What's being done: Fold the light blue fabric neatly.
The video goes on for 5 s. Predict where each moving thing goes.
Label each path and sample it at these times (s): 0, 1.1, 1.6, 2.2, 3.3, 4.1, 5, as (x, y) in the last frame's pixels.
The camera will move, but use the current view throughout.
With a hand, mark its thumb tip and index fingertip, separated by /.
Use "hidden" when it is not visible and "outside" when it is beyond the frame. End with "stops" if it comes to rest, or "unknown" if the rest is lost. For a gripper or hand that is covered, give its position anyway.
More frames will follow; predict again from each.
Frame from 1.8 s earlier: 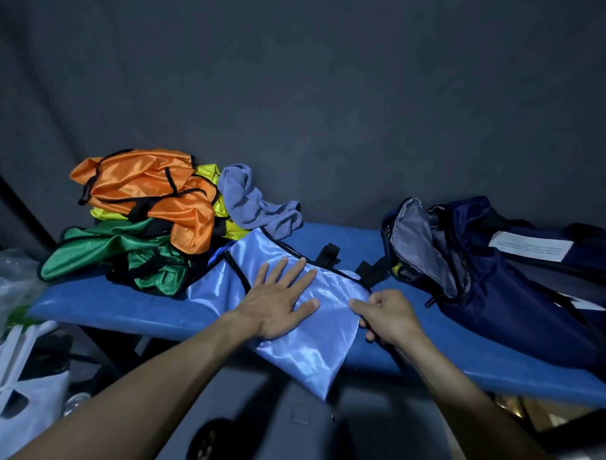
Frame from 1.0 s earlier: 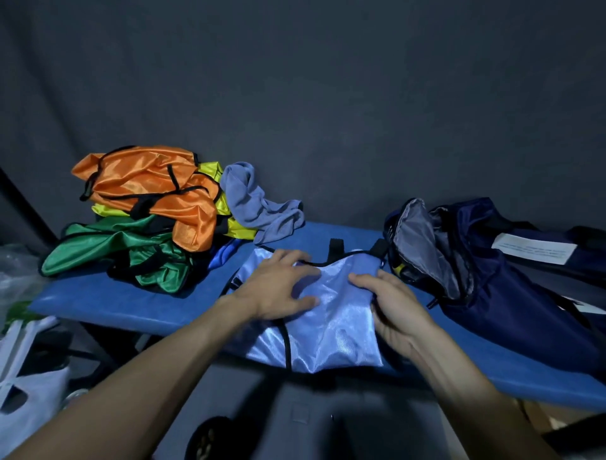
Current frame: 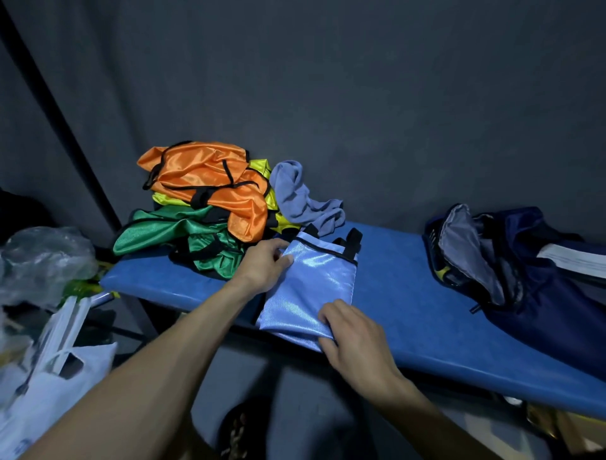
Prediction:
light blue satin fabric with black trim: (310, 290) (308, 297) (308, 298) (327, 287) (349, 281) (354, 283) (365, 274)
left hand: (292, 255)/(291, 249) (286, 288)/(293, 262) (279, 297)/(294, 284) (292, 305)/(298, 295) (330, 240)/(323, 243) (345, 242)/(334, 237) (374, 302)/(383, 301)
right hand: (322, 342)/(326, 326) (334, 358)/(329, 352) (331, 362)/(321, 354) (354, 287)/(350, 278) (390, 301)/(397, 296) (393, 316)/(394, 314) (384, 347)/(379, 338)

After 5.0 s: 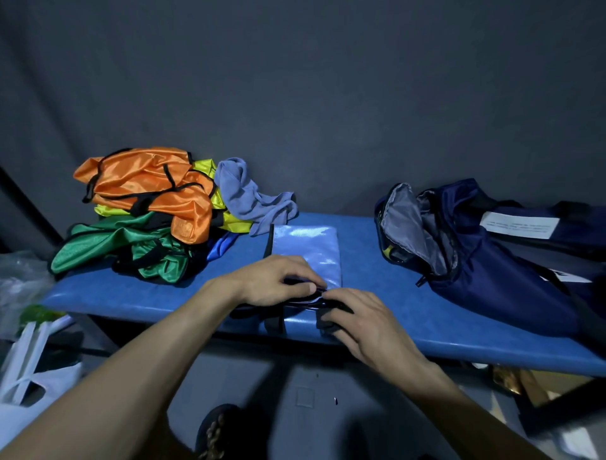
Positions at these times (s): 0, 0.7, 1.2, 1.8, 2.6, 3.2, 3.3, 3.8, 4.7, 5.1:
light blue satin fabric with black trim: (305, 261) (309, 262) (302, 271) (304, 268) (305, 267) (303, 270) (303, 271) (303, 268) (302, 265) (313, 282)
left hand: (315, 286)/(326, 285) (312, 305)/(313, 309) (257, 325)/(246, 305) (280, 351)/(276, 317) (268, 324)/(272, 316) (272, 311)/(279, 307) (273, 294)/(268, 298) (278, 276)/(260, 273) (273, 312)/(282, 278) (285, 278)/(262, 294)
right hand: (328, 329)/(323, 321) (318, 292)/(335, 282) (324, 282)/(326, 289) (298, 327)/(298, 285) (290, 312)/(287, 275) (290, 316)/(284, 282) (291, 321)/(284, 283) (335, 310)/(315, 266) (332, 292)/(324, 280) (342, 287)/(336, 289)

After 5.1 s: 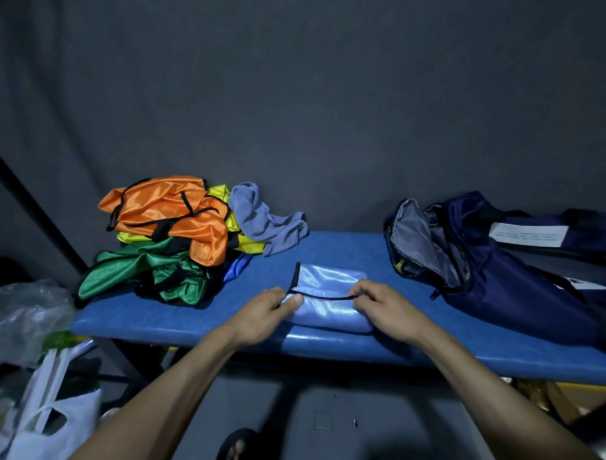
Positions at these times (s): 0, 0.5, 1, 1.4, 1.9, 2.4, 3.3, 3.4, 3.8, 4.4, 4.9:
light blue satin fabric with black trim: (329, 299) (325, 290) (325, 289) (324, 286) (327, 285) (319, 285) (320, 291) (319, 286) (325, 285) stops
left hand: (302, 295)/(279, 312) (305, 267)/(281, 292) (307, 261)/(285, 275) (300, 257)/(300, 264) (301, 253)/(311, 255) (291, 254)/(286, 273) (302, 256)/(289, 279) (298, 259)/(289, 279) (294, 257)/(287, 263) (299, 252)/(293, 271) (297, 254)/(295, 273)
right hand: (357, 302)/(351, 304) (354, 267)/(352, 275) (350, 266)/(348, 276) (352, 264)/(351, 267) (358, 260)/(347, 259) (356, 273)/(342, 260) (305, 252)/(308, 262) (321, 246)/(324, 254) (347, 257)/(354, 272) (350, 256)/(353, 271) (345, 263)/(360, 271)

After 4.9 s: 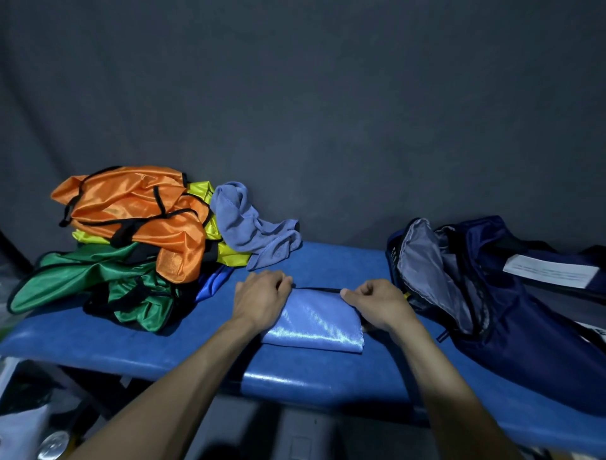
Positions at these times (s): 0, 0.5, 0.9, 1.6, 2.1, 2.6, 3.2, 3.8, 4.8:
light blue satin fabric with black trim: (314, 320) (314, 323) (330, 321) (343, 246) (339, 252) (338, 252) stops
left hand: (286, 274)/(282, 295) (287, 277)/(275, 300) (302, 287)/(291, 306) (323, 218)/(318, 227) (324, 228)/(320, 235) (320, 227)/(304, 242) (317, 229)/(309, 238) (310, 236)/(302, 245) (312, 229)/(308, 237)
right hand: (342, 290)/(358, 302) (339, 300)/(349, 301) (342, 282)/(351, 280) (378, 226)/(372, 225) (377, 231)/(372, 231) (373, 234)/(371, 229) (372, 235)/(367, 233) (336, 260)/(347, 235) (359, 246)/(363, 233)

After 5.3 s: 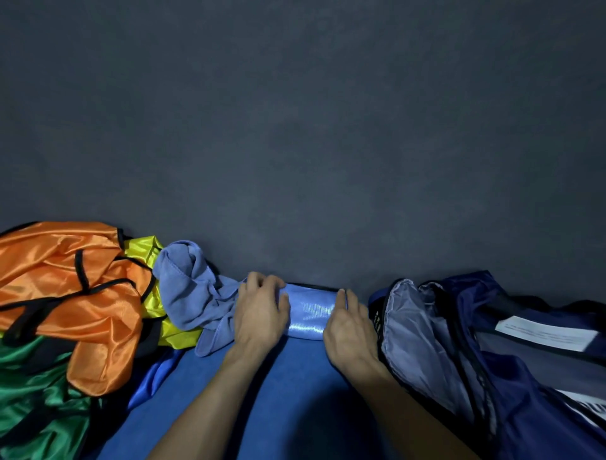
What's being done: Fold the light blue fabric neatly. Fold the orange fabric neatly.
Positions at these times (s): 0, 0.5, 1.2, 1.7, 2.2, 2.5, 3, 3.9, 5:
orange satin fabric with black trim: (66, 291) (66, 291) (66, 291) (66, 291) (66, 291) (66, 291) (66, 291) (66, 291) (255, 443)
left hand: (282, 293)/(282, 288) (300, 315)/(291, 290) (306, 320)/(289, 288) (285, 305)/(285, 291) (275, 314)/(266, 335) (284, 300)/(268, 322) (278, 295)/(271, 316) (248, 301)/(257, 297) (263, 442)/(262, 415)
right hand: (339, 321)/(344, 289) (316, 320)/(331, 315) (311, 311)/(326, 307) (317, 317)/(332, 294) (317, 317)/(334, 298) (318, 316)/(334, 296) (319, 315)/(330, 294) (283, 323)/(281, 295) (263, 408)/(248, 397)

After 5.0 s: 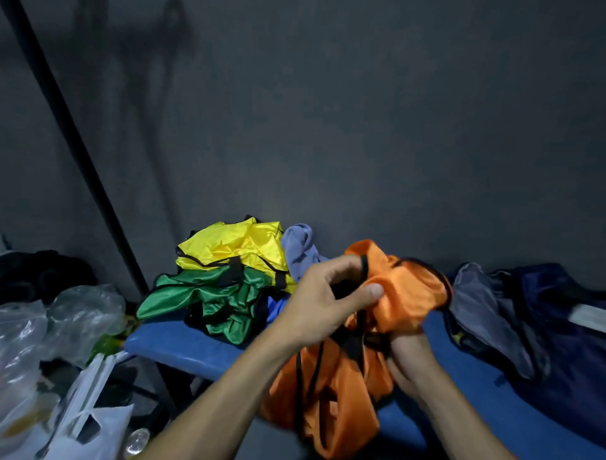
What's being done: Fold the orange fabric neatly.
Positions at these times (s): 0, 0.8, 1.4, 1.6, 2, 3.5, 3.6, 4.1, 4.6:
orange satin fabric with black trim: (355, 341) (377, 372) (379, 387) (372, 390) (374, 397) (359, 412) (360, 403) (369, 402) (365, 417)
left hand: (378, 288)/(376, 282) (306, 231)/(319, 237) (342, 310)/(368, 284) (335, 310)/(371, 272) (362, 282)/(375, 274) (368, 334)/(389, 316) (366, 322)/(384, 295) (376, 298)/(373, 307) (365, 312)/(383, 319)
right hand: (372, 290)/(358, 297) (449, 324)/(438, 319) (415, 341)/(398, 306) (412, 338)/(411, 332) (402, 329)/(402, 336) (395, 346)/(392, 346) (400, 335)/(398, 338) (402, 355)/(404, 358) (393, 319)/(395, 333)

